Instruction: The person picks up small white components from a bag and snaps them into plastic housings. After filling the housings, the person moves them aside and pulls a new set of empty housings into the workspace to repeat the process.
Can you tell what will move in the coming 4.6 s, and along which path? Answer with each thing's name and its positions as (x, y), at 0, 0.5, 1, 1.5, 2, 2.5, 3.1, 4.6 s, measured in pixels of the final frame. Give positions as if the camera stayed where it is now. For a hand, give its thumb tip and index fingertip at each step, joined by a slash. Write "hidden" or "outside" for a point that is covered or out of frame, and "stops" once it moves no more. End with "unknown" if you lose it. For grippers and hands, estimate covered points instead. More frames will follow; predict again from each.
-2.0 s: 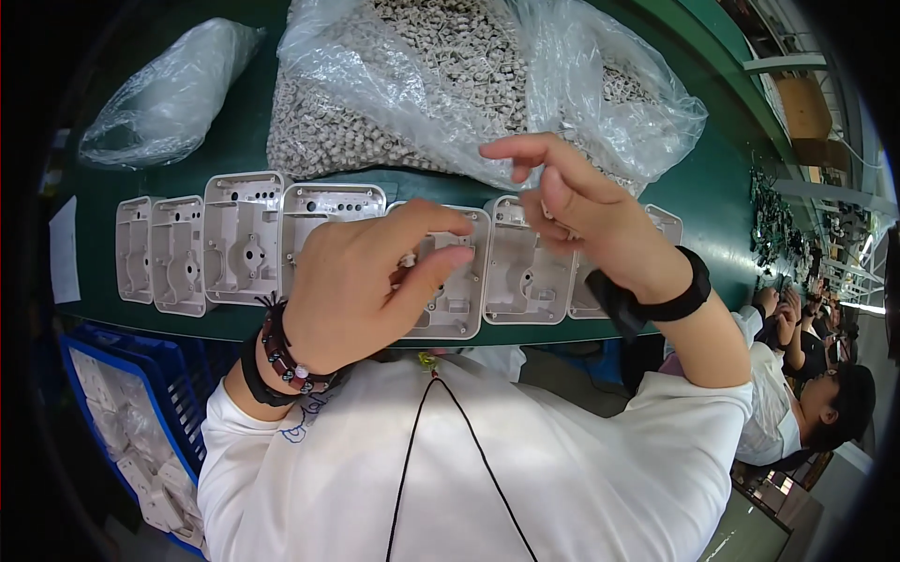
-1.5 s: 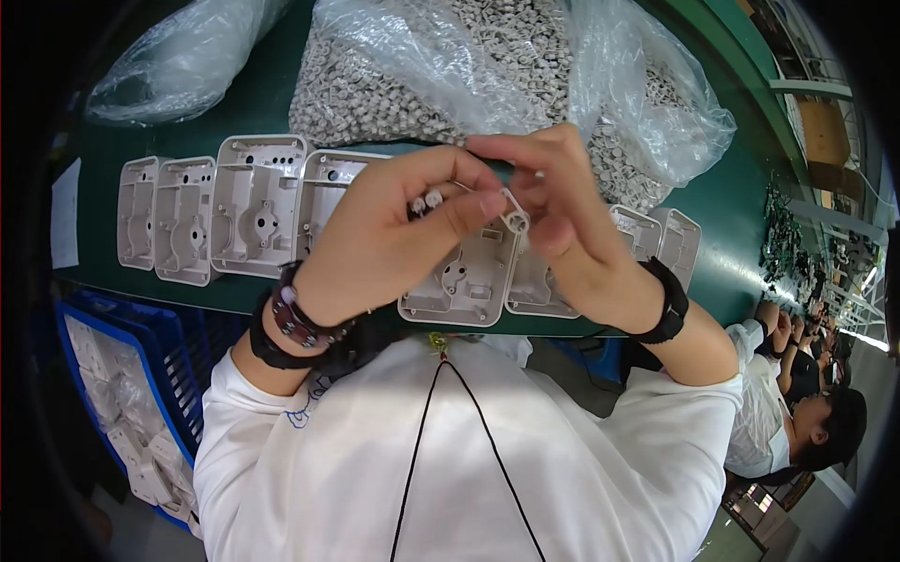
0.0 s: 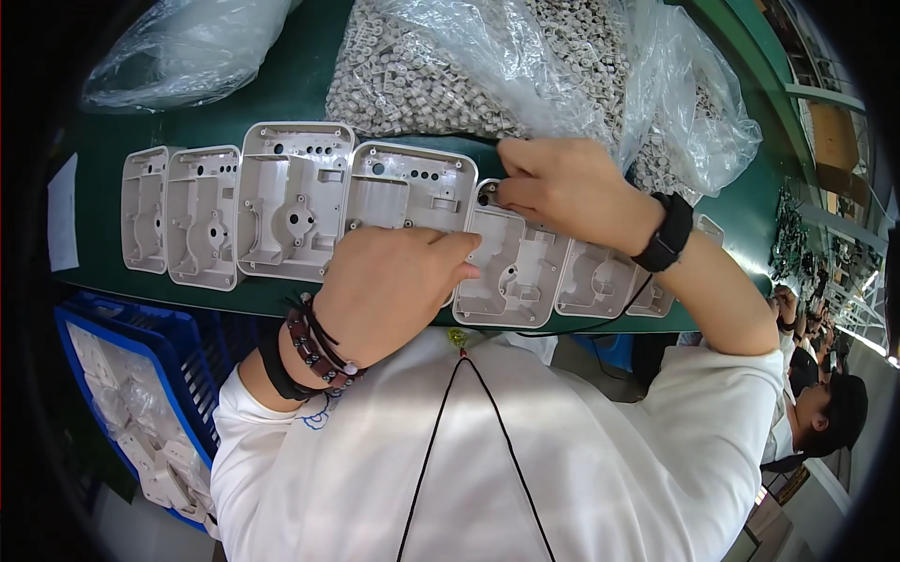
handful of small white components: (458, 208) (464, 212) (471, 217) (422, 219) (320, 194) hidden hidden hidden
small white plastic component: hidden hidden (553, 241) (478, 172) (429, 161) hidden hidden hidden
left hand: (473, 275)/(469, 247) (464, 271)/(469, 241) (535, 218)/(515, 179) (476, 211)/(446, 190) (429, 199)/(391, 148) unknown
right hand: (519, 202)/(518, 193) (527, 215)/(501, 196) (557, 134)/(451, 114) (488, 190)/(466, 154) (467, 174)/(465, 155) (566, 102)/(597, 102) (596, 144)/(616, 145) (412, 169)/(410, 170)

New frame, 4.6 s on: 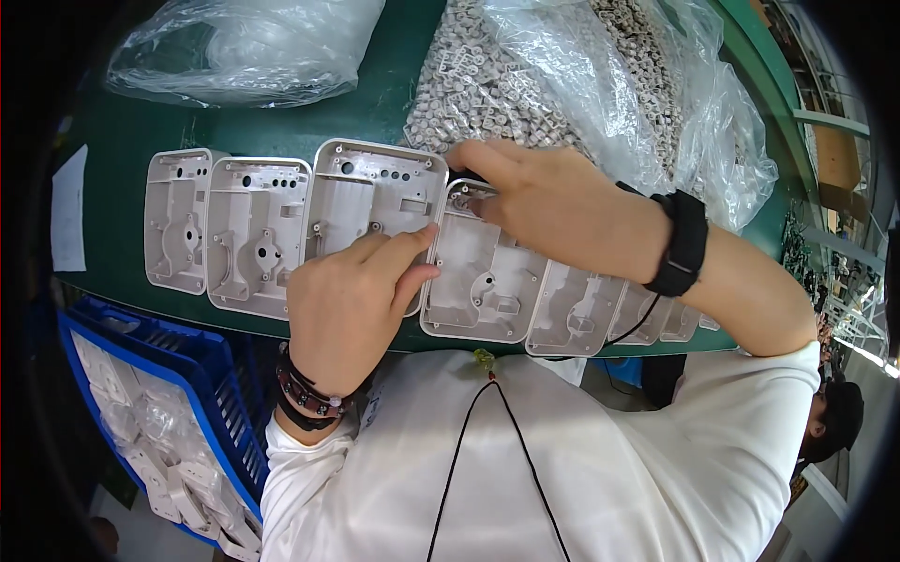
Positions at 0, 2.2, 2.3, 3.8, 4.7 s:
small white plastic component: hidden hidden hidden (450, 246) (616, 335)
left hand: (430, 273)/(427, 235) (367, 235)/(328, 218) (361, 226)/(322, 210) (447, 265)/(441, 216) (589, 334)/(593, 325)
right hand: (494, 206)/(488, 205) (386, 211)/(371, 197) (384, 194)/(370, 182) (468, 291)/(477, 268) (635, 360)/(644, 351)

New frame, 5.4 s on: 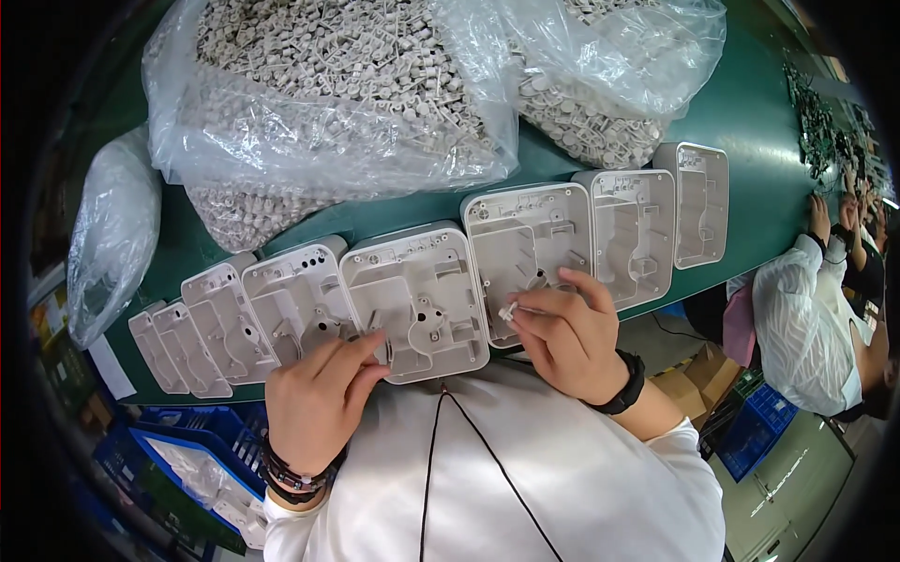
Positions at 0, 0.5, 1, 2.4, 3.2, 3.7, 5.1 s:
white plastic housing: (155, 348) (155, 348) (155, 348) (155, 348) (250, 329) (278, 322) (270, 285)
white plastic housing: (190, 351) (190, 351) (190, 351) (190, 351) (334, 312) (366, 313) (358, 278)
white plastic housing: (232, 320) (232, 320) (232, 320) (232, 320) (439, 276) (477, 279) (459, 238)
white plastic housing: (302, 302) (302, 302) (302, 302) (302, 302) (558, 290) (598, 296) (585, 258)
white plastic housing: (415, 302) (415, 302) (456, 279) (714, 183) stops
white plastic housing: (532, 257) (532, 257) (579, 247) (759, 197) stops
white plastic housing: (629, 239) (629, 239) (669, 233) (782, 194) stops
white plastic housing: (696, 205) (696, 205) (722, 197) (802, 188) stops
small white plastic component: (508, 312) (665, 255) (710, 214) (482, 347) (611, 275) hidden hidden
left hand: (379, 376)/(376, 344) (388, 398)/(373, 337) (430, 364)/(441, 333) (125, 349)/(119, 343) (209, 334)/(212, 336) (238, 317)/(237, 328) (227, 279)/(226, 263)
right hand: (521, 324)/(524, 325) (648, 268)/(659, 275) (708, 221)/(712, 222) (498, 349)/(507, 349) (617, 288)/(629, 283) (616, 249)/(617, 247) (593, 210)/(597, 199)

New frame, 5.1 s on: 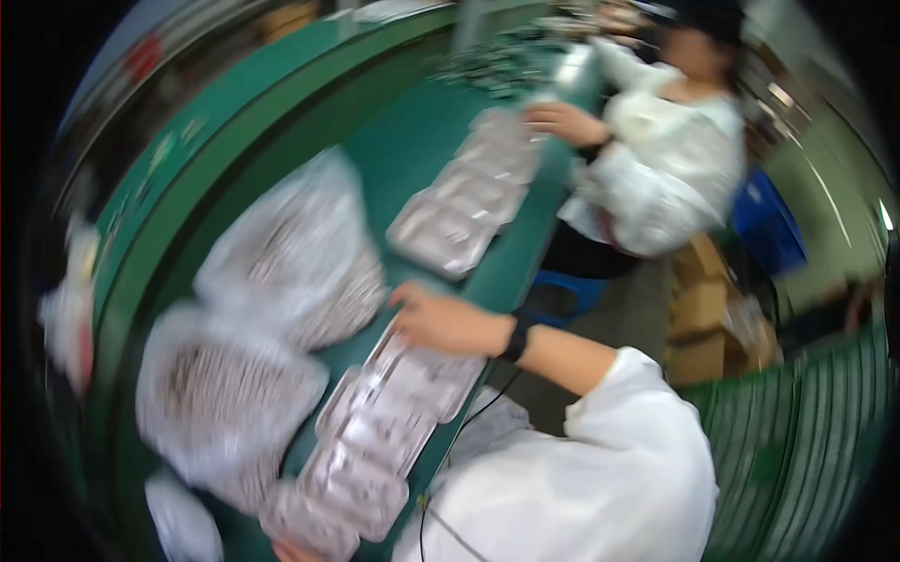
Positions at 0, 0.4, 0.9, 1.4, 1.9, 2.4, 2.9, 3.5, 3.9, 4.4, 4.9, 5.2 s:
white plastic housing: (426, 368) (394, 368) stops
handful of small white components: hidden outside hidden hidden hidden hidden (313, 548) (315, 538) hidden hidden hidden hidden
left hand: (279, 532)/(274, 526) outside/(269, 524) (307, 522)/(323, 444) (383, 504)/(374, 491) (301, 526)/(313, 498) outside/(284, 545) (268, 554)/(288, 538) (273, 535)/(298, 514) (269, 539)/(305, 503) outside/(300, 514) (364, 536)/(340, 518) (371, 529)/(337, 508)
right hand: (408, 341)/(406, 332) (414, 381)/(389, 375) (372, 491)/(348, 488) (403, 497)/(387, 493) (372, 404)/(358, 405) (376, 384)/(373, 384) (430, 430)/(401, 392) (431, 450)/(392, 407) (361, 530)/(325, 532) (360, 541)/(338, 549) (371, 529)/(345, 529) (385, 520)/(362, 521)

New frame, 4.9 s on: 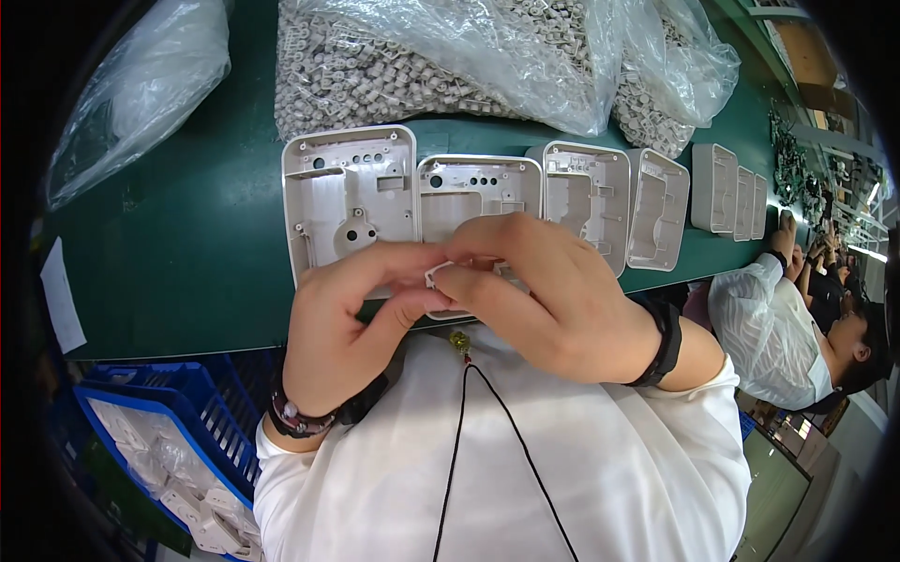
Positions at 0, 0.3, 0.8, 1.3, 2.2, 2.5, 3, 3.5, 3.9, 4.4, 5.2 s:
small white plastic component: (437, 275) (455, 281) hidden hidden hidden hidden hidden hidden hidden hidden hidden
small white plastic component: hidden hidden hidden hidden hidden hidden outside (476, 100) (391, 275) hidden hidden
left hand: (433, 301)/(437, 248) (452, 300)/(453, 233) (356, 252)/(324, 188) (328, 248)/(320, 217) (330, 251)/(328, 231) (287, 231)/(280, 210) (302, 224)/(293, 198) (326, 238)/(314, 209) (405, 288)/(378, 285) (324, 225)/(300, 201) (298, 234)/(284, 219)
right hand: (469, 304)/(457, 275) (498, 310)/(481, 286) (513, 174)/(512, 165) (496, 184)/(499, 177) (515, 187)/(498, 171) (526, 194)/(513, 180) outside (497, 29)/(485, 16) (423, 283)/(412, 267) (382, 147)/(377, 139) (683, 27)/(677, 15)

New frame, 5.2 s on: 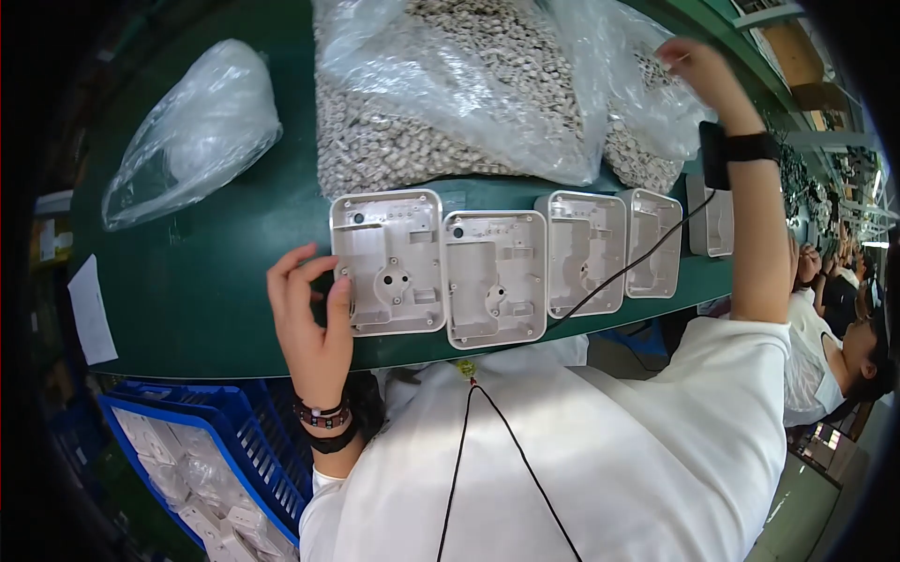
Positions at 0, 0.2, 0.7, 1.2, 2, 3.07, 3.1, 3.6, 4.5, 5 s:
small white plastic components: hidden hidden (645, 60) (661, 61) (670, 87) (551, 332) (547, 335) hidden hidden (388, 290)
left hand: (341, 277)/(328, 264) (351, 267)/(339, 252) (423, 248)/(414, 231) (512, 253)/(503, 235) (531, 260)/(526, 229) (564, 359)/(539, 333) (560, 363)/(535, 336) (456, 308)/(449, 266) (397, 283)/(410, 244) (377, 293)/(374, 231)
right hand: (666, 62)/(660, 51) (634, 87)/(632, 77) (647, 46)/(643, 46) (656, 47)/(650, 48) (665, 63)/(660, 62) (573, 340)/(570, 327) (571, 345)/(567, 334) (490, 228)/(489, 220) (492, 234)/(478, 224) (409, 295)/(393, 274)

